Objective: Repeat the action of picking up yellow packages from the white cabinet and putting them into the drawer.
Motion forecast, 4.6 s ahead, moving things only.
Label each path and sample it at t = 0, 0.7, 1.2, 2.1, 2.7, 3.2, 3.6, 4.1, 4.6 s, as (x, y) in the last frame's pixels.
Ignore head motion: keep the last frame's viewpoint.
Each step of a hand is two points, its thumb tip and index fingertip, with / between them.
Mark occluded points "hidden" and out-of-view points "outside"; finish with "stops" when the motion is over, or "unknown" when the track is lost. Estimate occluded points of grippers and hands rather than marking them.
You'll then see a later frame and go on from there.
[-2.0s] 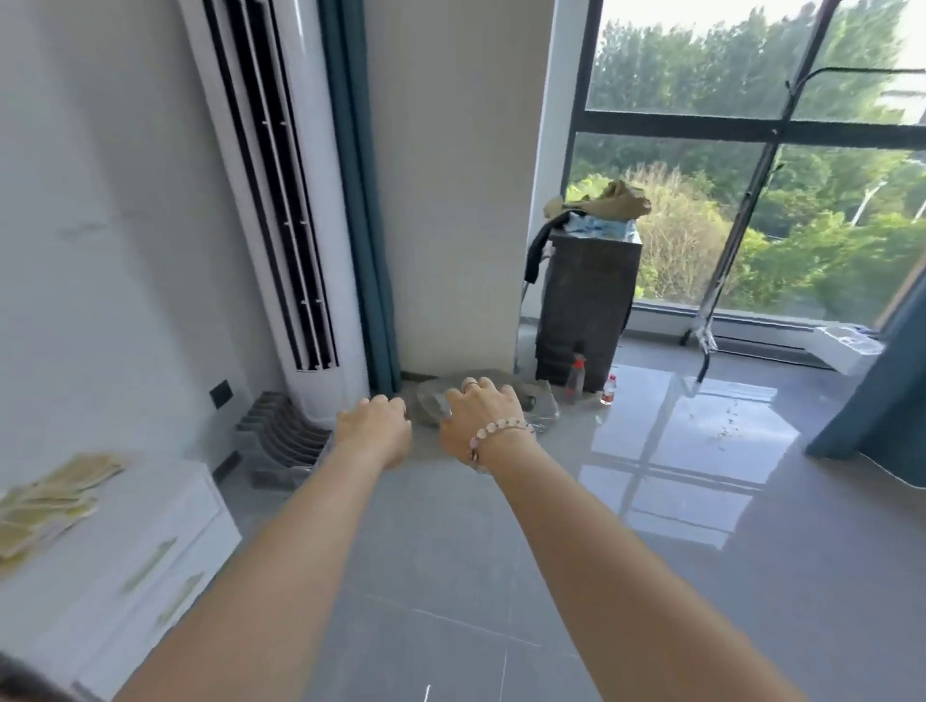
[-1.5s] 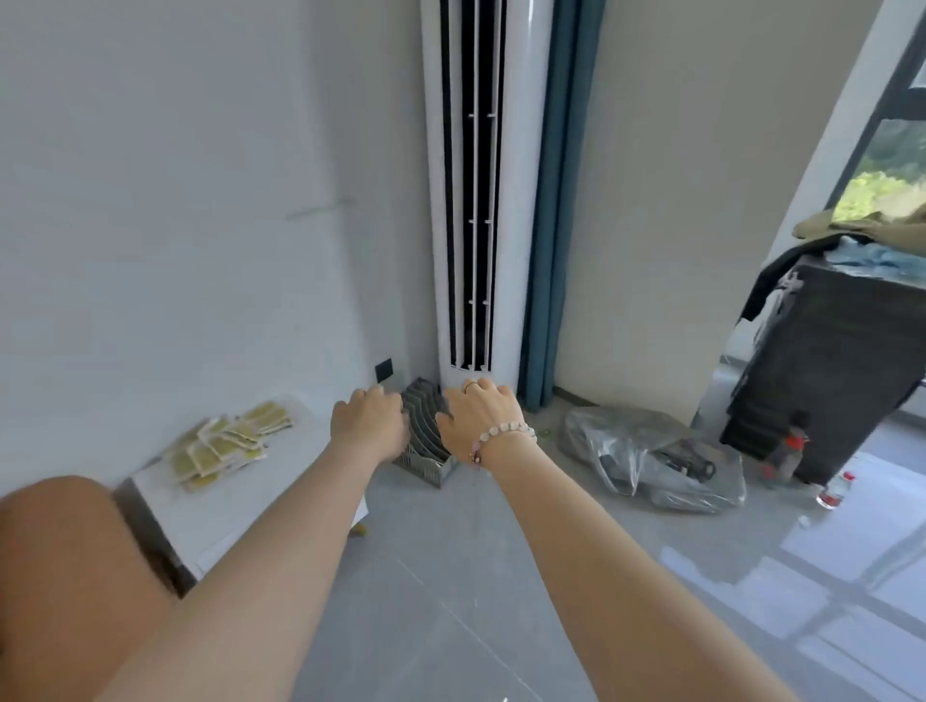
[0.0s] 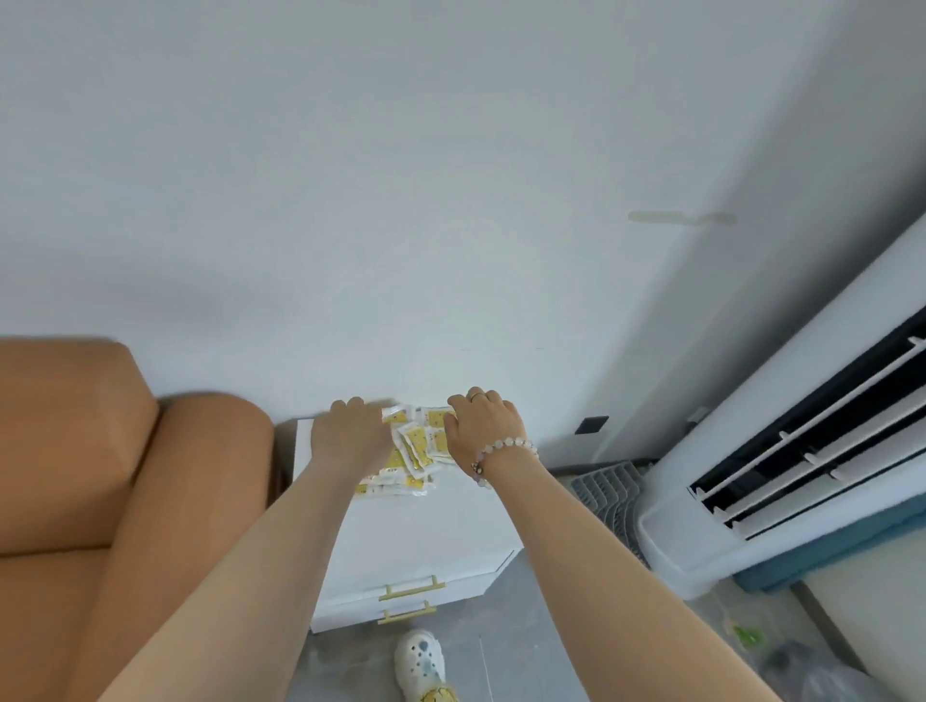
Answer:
bunch of yellow packets: (415, 446) (415, 446) (416, 442) (416, 443) (436, 478) (441, 501) (457, 513) (461, 513) (465, 517)
left hand: (380, 413)/(374, 412) (400, 437)/(392, 439) (419, 436)/(387, 437) (415, 439)/(393, 423) (436, 457)/(417, 435) (442, 479)/(428, 462) (392, 445)/(345, 451) (398, 448)/(352, 452) (398, 448)/(367, 450)
right hand: (449, 407)/(456, 405) (445, 422)/(445, 425) (439, 505)/(441, 503) (449, 492)/(449, 496) (426, 441)/(417, 471) (431, 475)/(423, 484) (446, 489)/(442, 495) (450, 487)/(445, 496) (452, 491)/(447, 502)

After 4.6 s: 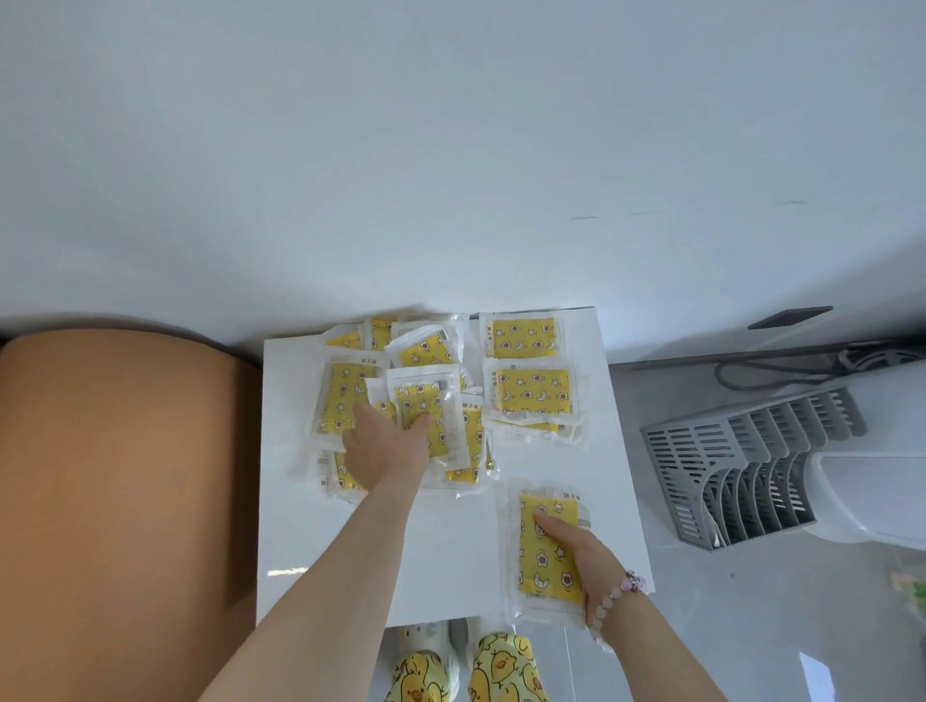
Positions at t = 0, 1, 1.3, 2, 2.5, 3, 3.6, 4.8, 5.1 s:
bunch of yellow packets: (548, 549) (896, 239) outside hidden hidden hidden hidden hidden hidden
left hand: (428, 410)/(374, 411) (591, 86)/(479, 67) unknown
right hand: (526, 517)/(516, 526) outside/(828, 176) unknown

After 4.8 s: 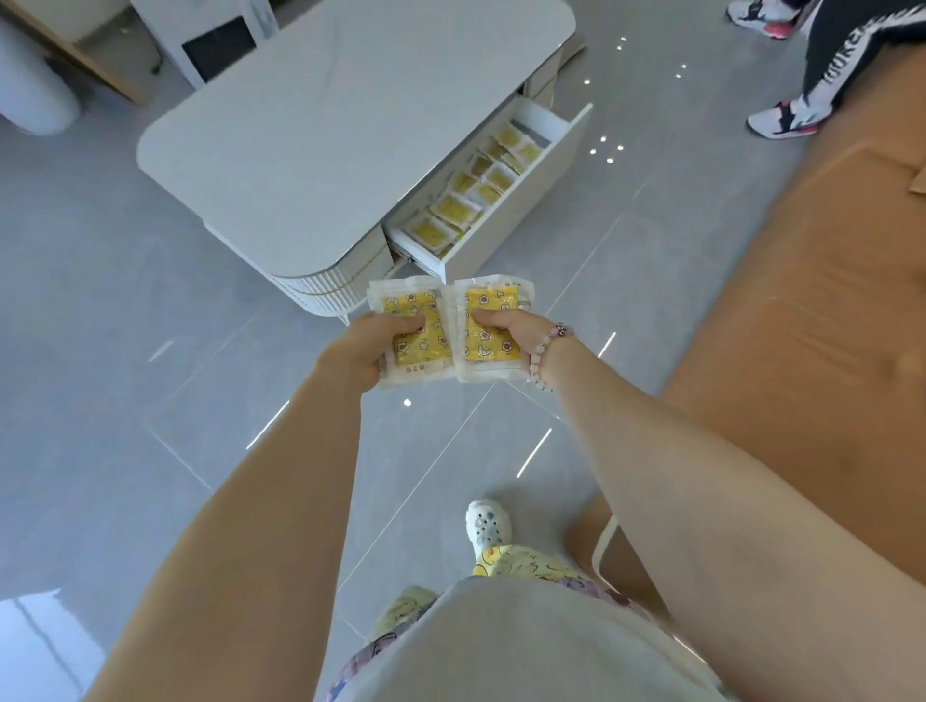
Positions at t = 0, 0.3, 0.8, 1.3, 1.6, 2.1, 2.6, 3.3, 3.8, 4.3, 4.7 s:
bunch of yellow packets: (492, 326) (520, 296) (543, 210) (557, 144) (570, 103) (578, 75) (522, 164) (496, 161) (497, 168) (495, 171) (491, 158)
bunch of yellow packets: (415, 329) (450, 285) (480, 196) (499, 125) (516, 94) (530, 89) (487, 191) (470, 193) (475, 191) (475, 192) (472, 179)
left hand: (427, 325)/(428, 318) (460, 285)/(459, 278) (490, 197)/(492, 196) (507, 130)/(509, 128) (523, 102)/(523, 104) (536, 87)/(529, 97) (493, 181)/(486, 192) (469, 183)/(453, 206) (475, 183)/(454, 199) (473, 194)/(449, 196) (476, 185)/(459, 184)
right hand: (465, 315)/(465, 323) (496, 282)/(497, 300) (524, 199)/(527, 219) (540, 137)/(537, 149) (550, 101)/(548, 118) (560, 78)/(564, 87) (512, 165)/(514, 168) (488, 161)/(503, 158) (490, 168)/(507, 162) (492, 175)/(507, 160) (495, 175)/(493, 175)

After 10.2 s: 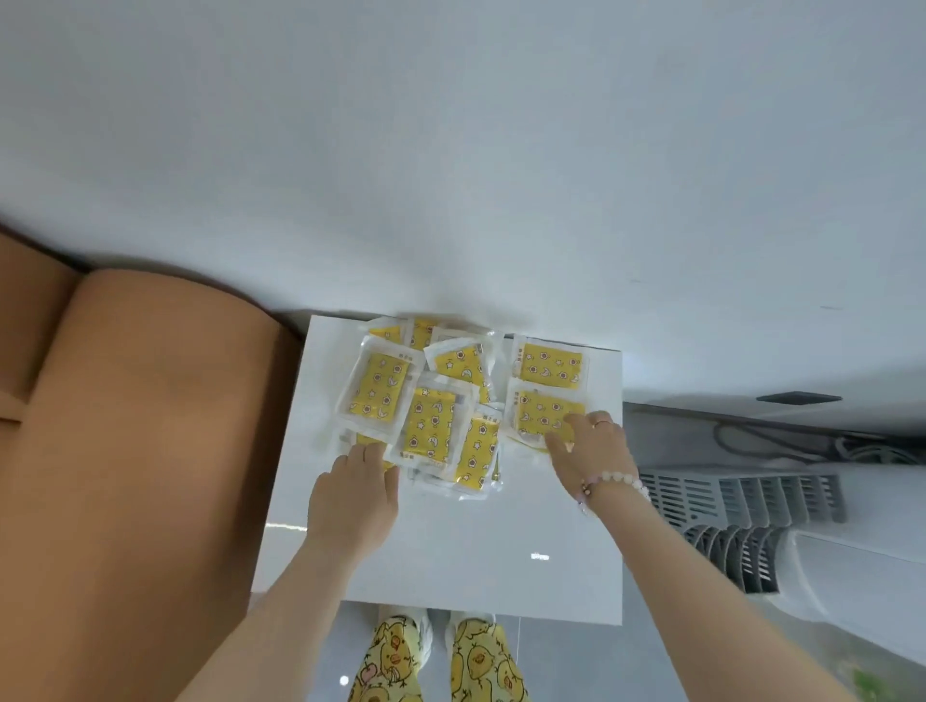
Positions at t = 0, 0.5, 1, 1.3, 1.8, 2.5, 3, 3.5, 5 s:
bunch of yellow packets: (547, 415) (547, 418) (531, 434) (532, 448) (547, 484) (546, 504) (545, 499) (547, 501) outside
bunch of yellow packets: (379, 386) (379, 386) (379, 386) (379, 386) (383, 385) (365, 392) (443, 434) (449, 433) outside
left hand: (394, 454)/(383, 439) (381, 424)/(365, 410) (387, 436)/(371, 424) (386, 435)/(370, 420) (393, 380)/(341, 357) (379, 381)/(340, 373) (456, 435)/(415, 417) (459, 432)/(414, 413) outside
right hand: (551, 426)/(565, 412) (538, 427)/(560, 379) (523, 439)/(537, 401) (522, 450)/(543, 440) (530, 491)/(552, 494) (527, 505)/(549, 516) (526, 502)/(549, 514) (530, 502)/(551, 515) outside

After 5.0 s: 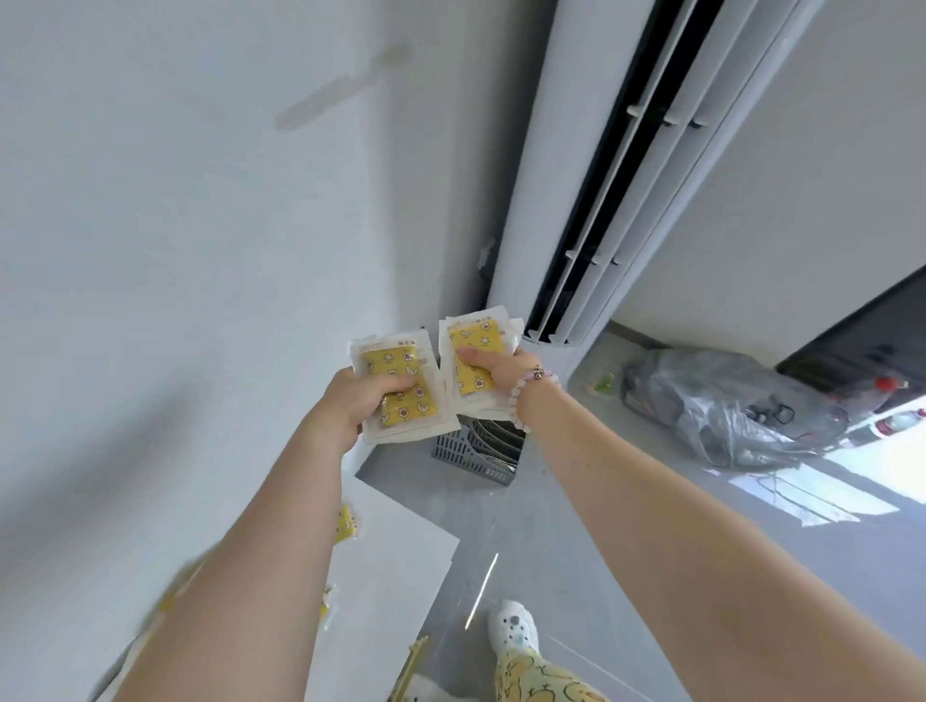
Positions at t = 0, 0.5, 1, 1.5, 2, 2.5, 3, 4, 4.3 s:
bunch of yellow packets: (479, 358) (703, 394) outside outside outside outside hidden hidden hidden
bunch of yellow packets: (401, 385) (626, 378) outside outside outside outside hidden hidden hidden
left hand: (418, 382)/(411, 377) (654, 385)/(648, 376) outside outside outside outside unknown
right hand: (450, 347)/(473, 359) (688, 374)/(684, 392) outside outside outside outside unknown

